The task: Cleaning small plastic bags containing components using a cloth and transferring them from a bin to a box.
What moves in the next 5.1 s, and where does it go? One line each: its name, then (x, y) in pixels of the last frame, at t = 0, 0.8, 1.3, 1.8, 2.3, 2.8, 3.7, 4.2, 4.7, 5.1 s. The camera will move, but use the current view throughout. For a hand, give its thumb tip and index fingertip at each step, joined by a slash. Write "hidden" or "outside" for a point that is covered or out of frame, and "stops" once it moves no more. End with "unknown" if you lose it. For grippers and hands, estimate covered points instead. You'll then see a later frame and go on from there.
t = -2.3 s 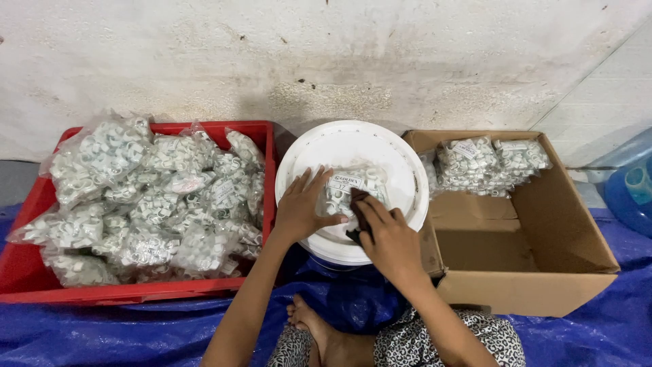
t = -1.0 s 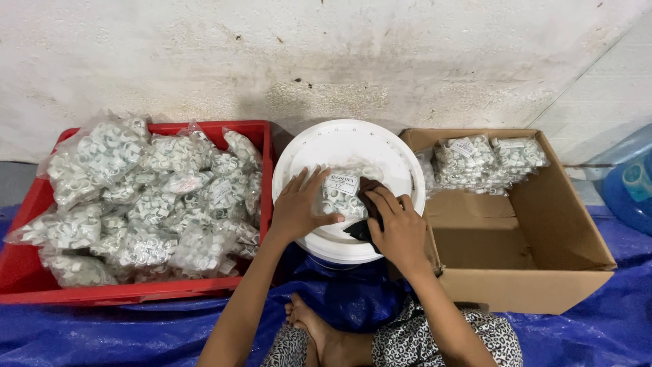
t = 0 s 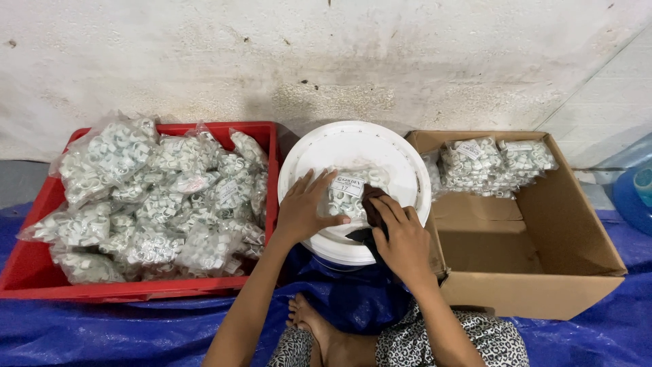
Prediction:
dark cloth: (371, 214) (371, 213) (371, 205) (355, 204) (369, 193) (373, 194) (367, 198) stops
clear bag of white clips: (356, 194) (353, 193) (354, 191) (363, 180) stops
left hand: (353, 223)/(336, 172) (352, 220)/(334, 171) (348, 216)/(332, 169) (349, 206)/(342, 158) (362, 202)/(345, 152) (358, 206)/(344, 154) (362, 208)/(339, 154) stops
right hand: (379, 224)/(372, 201) (376, 221)/(377, 190) (376, 205)/(372, 179) (357, 207)/(347, 192) (375, 191)/(370, 170) (378, 192)/(379, 169) (370, 197)/(368, 178) (366, 200)/(364, 182) (367, 201)/(363, 182) (370, 199)/(370, 178)

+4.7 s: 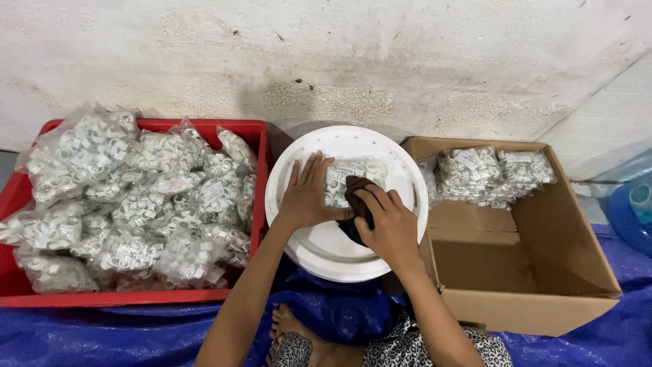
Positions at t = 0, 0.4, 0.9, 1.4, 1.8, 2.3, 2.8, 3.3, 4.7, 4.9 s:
right hand: (360, 211)/(358, 191) (364, 209)/(365, 188) (366, 208)/(368, 186) (370, 208)/(373, 187) (365, 212)/(364, 191) (370, 211)/(370, 189) (370, 212)/(370, 190) (373, 210)/(374, 190) (369, 218)/(367, 198) (371, 216)/(369, 197)

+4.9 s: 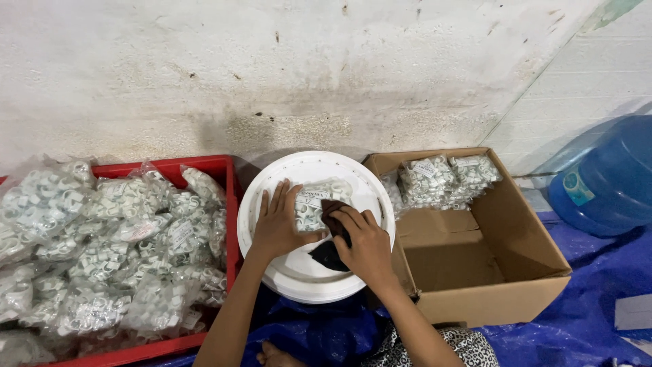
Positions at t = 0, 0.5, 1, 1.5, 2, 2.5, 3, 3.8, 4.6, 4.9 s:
dark cloth: (333, 232) (335, 233) (338, 232) (337, 232) (327, 233) (329, 230) (330, 230) (327, 232) (336, 225) (320, 230)
right hand: (337, 231)/(333, 213) (340, 232)/(333, 216) (342, 231)/(335, 213) (341, 234)/(333, 216) (332, 237)/(324, 218) (333, 232)/(326, 213) (332, 232)/(327, 213) (332, 236)/(323, 214) (338, 226)/(340, 203) (324, 231)/(318, 209)

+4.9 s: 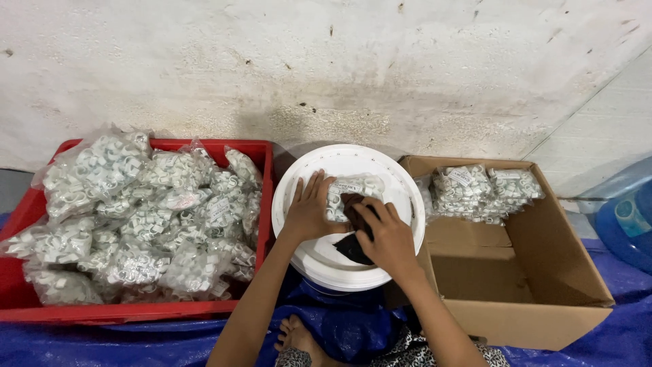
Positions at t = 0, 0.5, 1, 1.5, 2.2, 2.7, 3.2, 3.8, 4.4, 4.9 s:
dark cloth: (354, 226) (359, 222) (358, 224) (361, 224) (358, 226) (361, 228) (372, 211) (373, 213) (371, 214) (368, 217)
right hand: (358, 228)/(355, 206) (362, 228)/(358, 208) (362, 230)/(358, 208) (363, 228)/(360, 207) (361, 231)/(358, 208) (365, 229)/(360, 211) (377, 216)/(372, 200) (375, 219)/(377, 198) (367, 227)/(377, 203) (369, 227)/(375, 204)

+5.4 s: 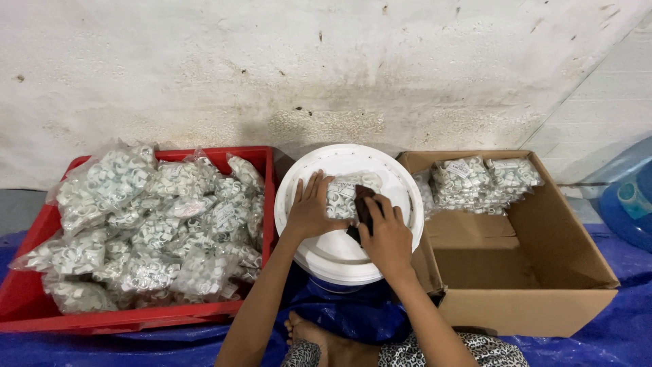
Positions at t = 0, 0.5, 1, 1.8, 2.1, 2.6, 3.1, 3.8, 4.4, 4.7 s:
dark cloth: (363, 213) (361, 213) (352, 216) (369, 215) (353, 219) (352, 218) (350, 219) (351, 220) (361, 216) (352, 218)
right hand: (363, 223)/(368, 200) (362, 223)/(368, 198) (355, 226)/(353, 204) (369, 223)/(374, 200) (357, 231)/(353, 208) (357, 231)/(352, 207) (356, 233)/(350, 209) (357, 230)/(351, 208) (364, 224)/(368, 201) (357, 230)/(353, 206)

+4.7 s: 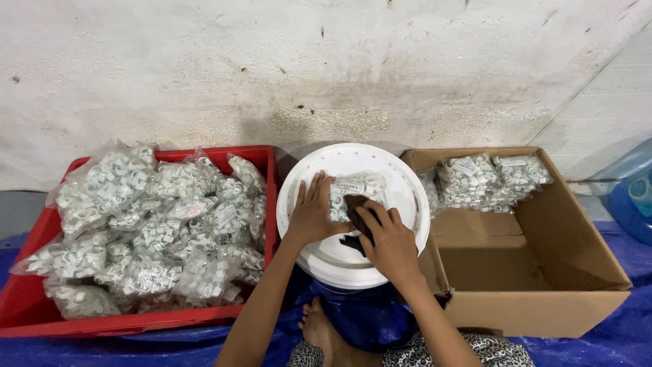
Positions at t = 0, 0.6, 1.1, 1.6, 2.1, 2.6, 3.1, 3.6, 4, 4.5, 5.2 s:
dark cloth: (358, 221) (357, 223) (359, 223) (351, 226) (358, 221) (360, 219) (364, 217) (369, 215) (365, 216) (367, 216) (372, 216)
right hand: (363, 233)/(359, 208) (363, 233)/(356, 209) (367, 231)/(358, 209) (361, 235)/(350, 215) (363, 229)/(357, 207) (364, 225)/(359, 203) (367, 223)/(364, 202) (371, 220)/(372, 196) (368, 220)/(367, 198) (369, 219)/(369, 197) (375, 214)/(377, 194)

